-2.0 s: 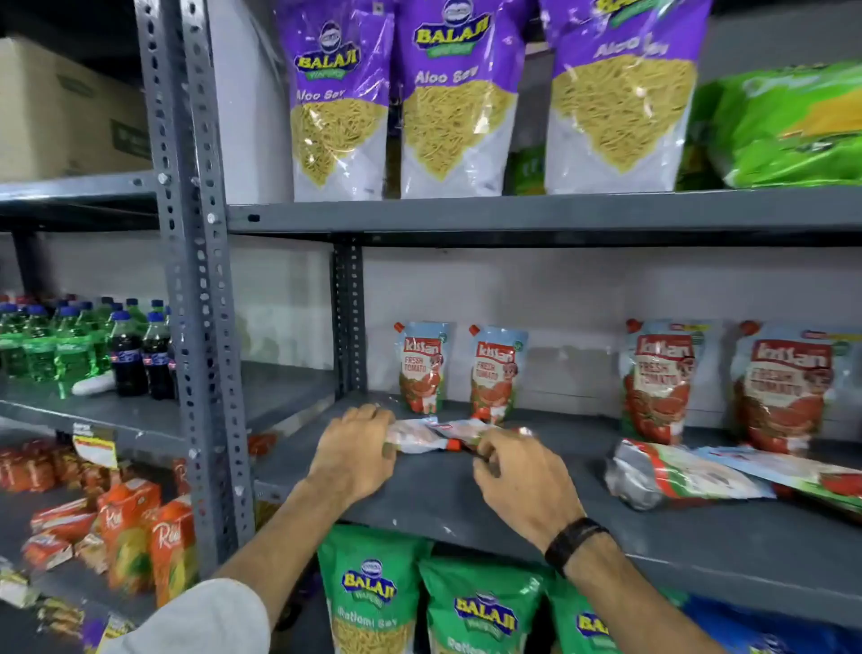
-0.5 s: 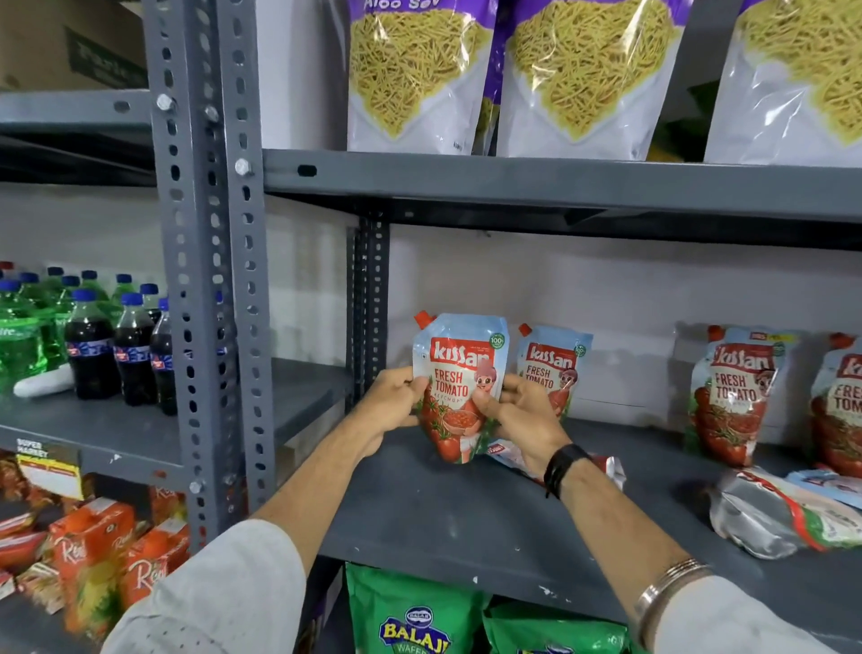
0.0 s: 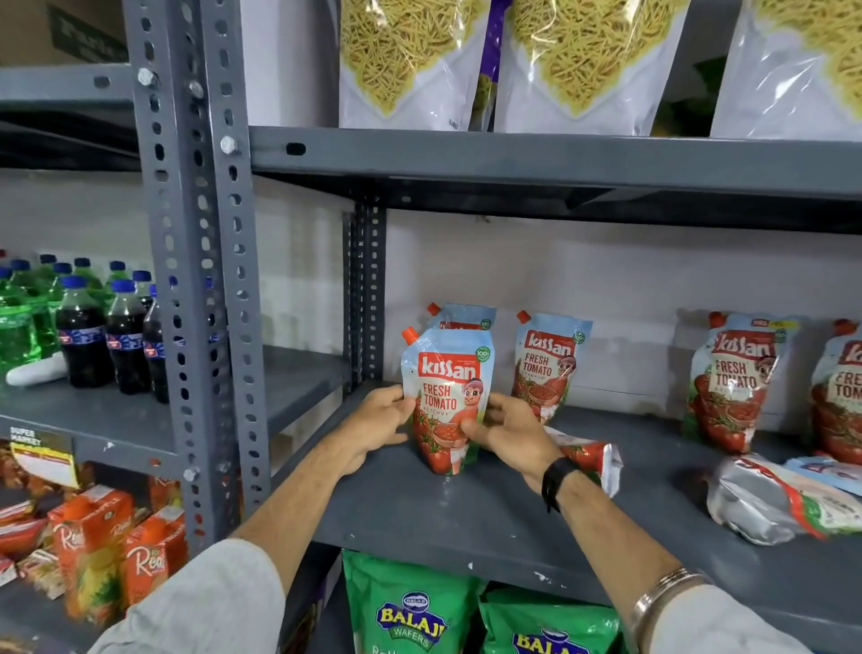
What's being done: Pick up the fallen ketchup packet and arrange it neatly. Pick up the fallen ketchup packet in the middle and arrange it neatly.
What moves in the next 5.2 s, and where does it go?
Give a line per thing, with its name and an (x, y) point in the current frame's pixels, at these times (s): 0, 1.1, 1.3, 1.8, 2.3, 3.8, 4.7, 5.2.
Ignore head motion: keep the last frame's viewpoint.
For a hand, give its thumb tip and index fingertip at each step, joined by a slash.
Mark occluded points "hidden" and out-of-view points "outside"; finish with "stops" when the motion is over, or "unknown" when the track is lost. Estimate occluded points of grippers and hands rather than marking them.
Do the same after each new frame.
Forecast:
small Kissan ketchup pouch: (582, 458) (591, 362) (593, 371) (579, 415) stops
large Kissan ketchup pouch: (781, 500) (781, 500) (781, 500) (781, 500) (781, 500) (786, 439) (841, 420) (809, 405)
left hand: (414, 401)/(424, 395) (555, 377)/(560, 365) (553, 386)/(557, 369) (533, 424)/(540, 406) (562, 472)/(562, 466) (773, 418)/(776, 423) outside/(821, 429) (859, 500)/(780, 414)
right hand: (462, 426)/(461, 405) (624, 351)/(598, 344) (627, 366)/(608, 356) (609, 406)/(596, 399) (618, 462)/(618, 468) outside/(814, 460) outside outside/(851, 334)

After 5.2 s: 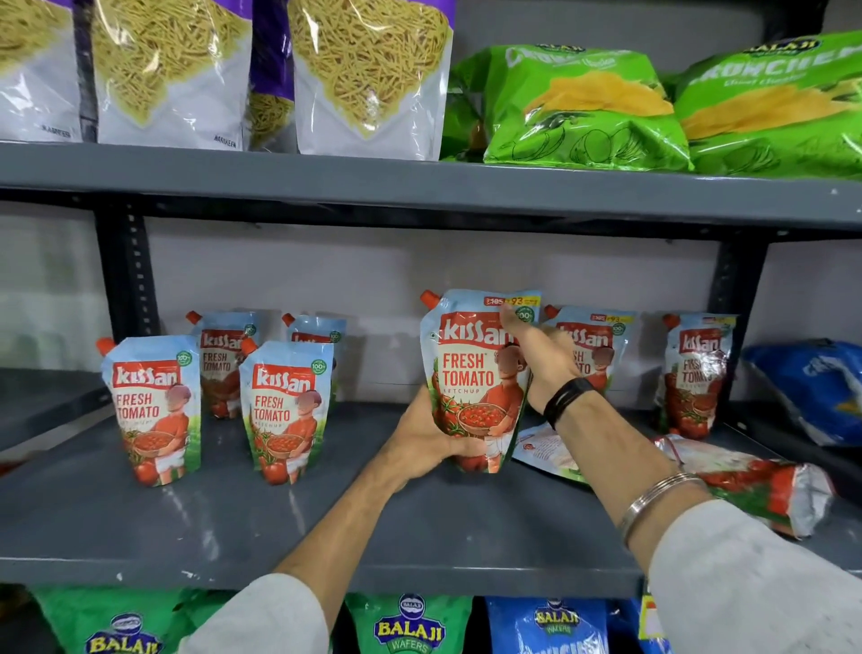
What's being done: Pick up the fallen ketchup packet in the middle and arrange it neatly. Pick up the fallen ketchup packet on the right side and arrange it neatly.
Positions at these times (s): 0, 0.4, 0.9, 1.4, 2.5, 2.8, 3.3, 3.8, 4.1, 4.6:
large Kissan ketchup pouch: (477, 380) (475, 398) stops
large Kissan ketchup pouch: (555, 454) (555, 454) (555, 454) (630, 463) (624, 362) (620, 369) (615, 404) stops
large Kissan ketchup pouch: (748, 483) (748, 483) (748, 483) (748, 483) (748, 483) (748, 483) (748, 483) (748, 483) (771, 479) (774, 441)
left hand: (489, 457)/(462, 390) (487, 470)/(456, 409) (470, 455)/(431, 447) (551, 499)/(536, 518) (600, 418)/(594, 380) (591, 420)/(581, 381) (584, 452)/(575, 410) (613, 472)/(590, 470) (677, 518)/(656, 518) (727, 473)/(696, 452)
right hand: (496, 308)/(498, 318) (500, 340)/(494, 351) (530, 456)/(535, 414) (566, 440)/(552, 434) (663, 345)/(644, 345) (662, 356)/(648, 359) (655, 396)/(639, 397) (662, 440)/(657, 430) (661, 449)/(662, 437) (756, 391)/(750, 393)

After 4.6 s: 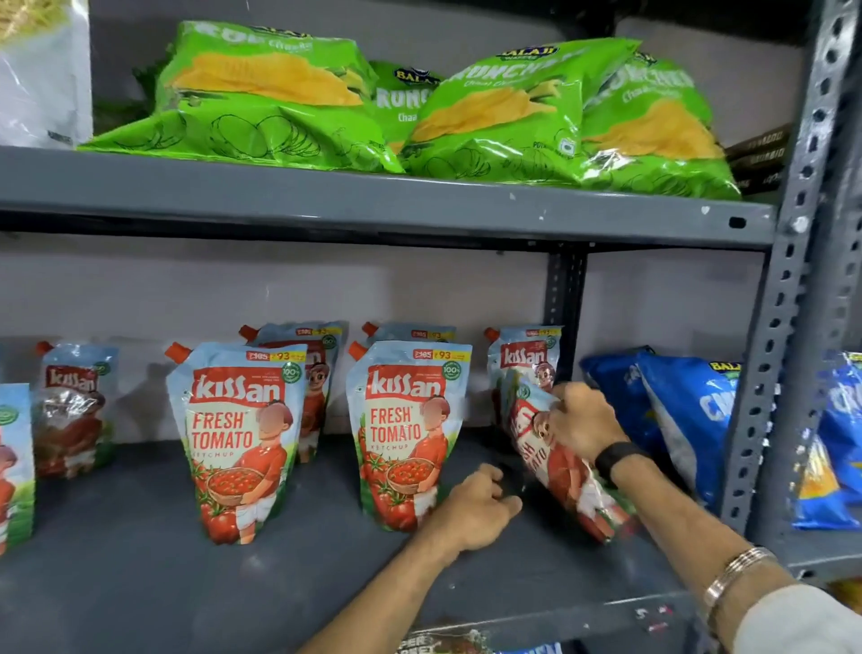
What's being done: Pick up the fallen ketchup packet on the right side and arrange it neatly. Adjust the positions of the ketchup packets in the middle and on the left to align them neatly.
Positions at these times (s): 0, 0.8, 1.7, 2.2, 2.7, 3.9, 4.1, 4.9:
large Kissan ketchup pouch: (238, 440) (238, 440) (238, 440) (238, 440) (238, 440) (238, 440) (238, 440) (273, 441)
large Kissan ketchup pouch: (407, 432) (407, 432) (407, 432) (407, 432) (406, 430) (440, 427) stops
large Kissan ketchup pouch: (566, 458) (547, 397) (551, 423) (566, 423) stops
left hand: (518, 498)/(503, 475) (548, 448)/(514, 408) (554, 511)/(525, 448) (520, 513)/(496, 492) (411, 529)/(375, 469) (376, 551)/(359, 520) (237, 502)/(189, 527) (261, 542)/(256, 472)
right hand: (553, 407)/(552, 408) (581, 363)/(562, 354) (562, 498)/(560, 457) (545, 496)/(570, 475) (406, 517)/(415, 462) (433, 511)/(463, 504) (327, 524)/(355, 505) (289, 515)/(294, 480)

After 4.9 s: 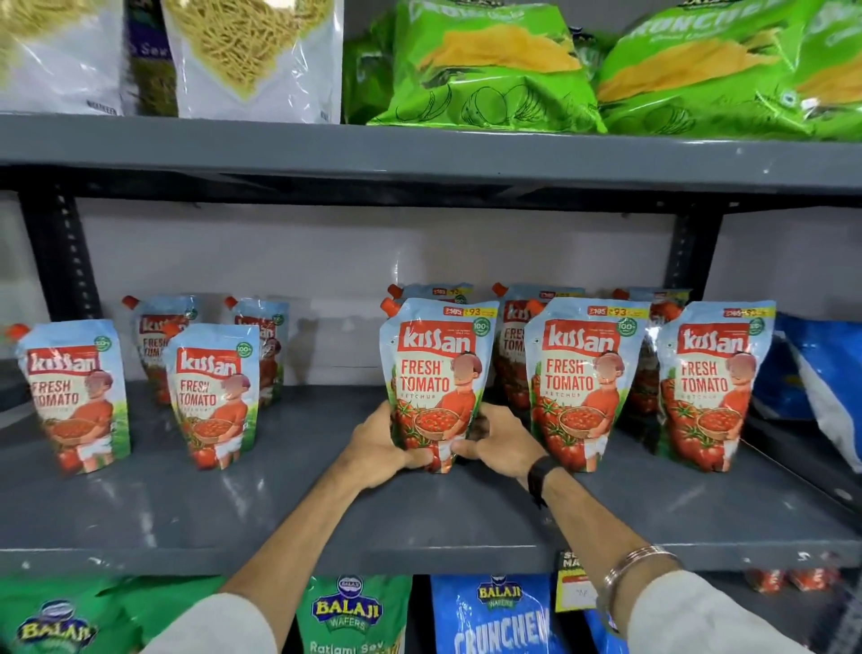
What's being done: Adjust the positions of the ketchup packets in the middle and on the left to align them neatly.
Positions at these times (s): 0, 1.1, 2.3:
left hand: (442, 464)/(418, 410) (277, 448)/(258, 460) (198, 459)/(189, 420)
right hand: (452, 447)/(449, 420) (303, 454)/(325, 451) (202, 456)/(229, 429)

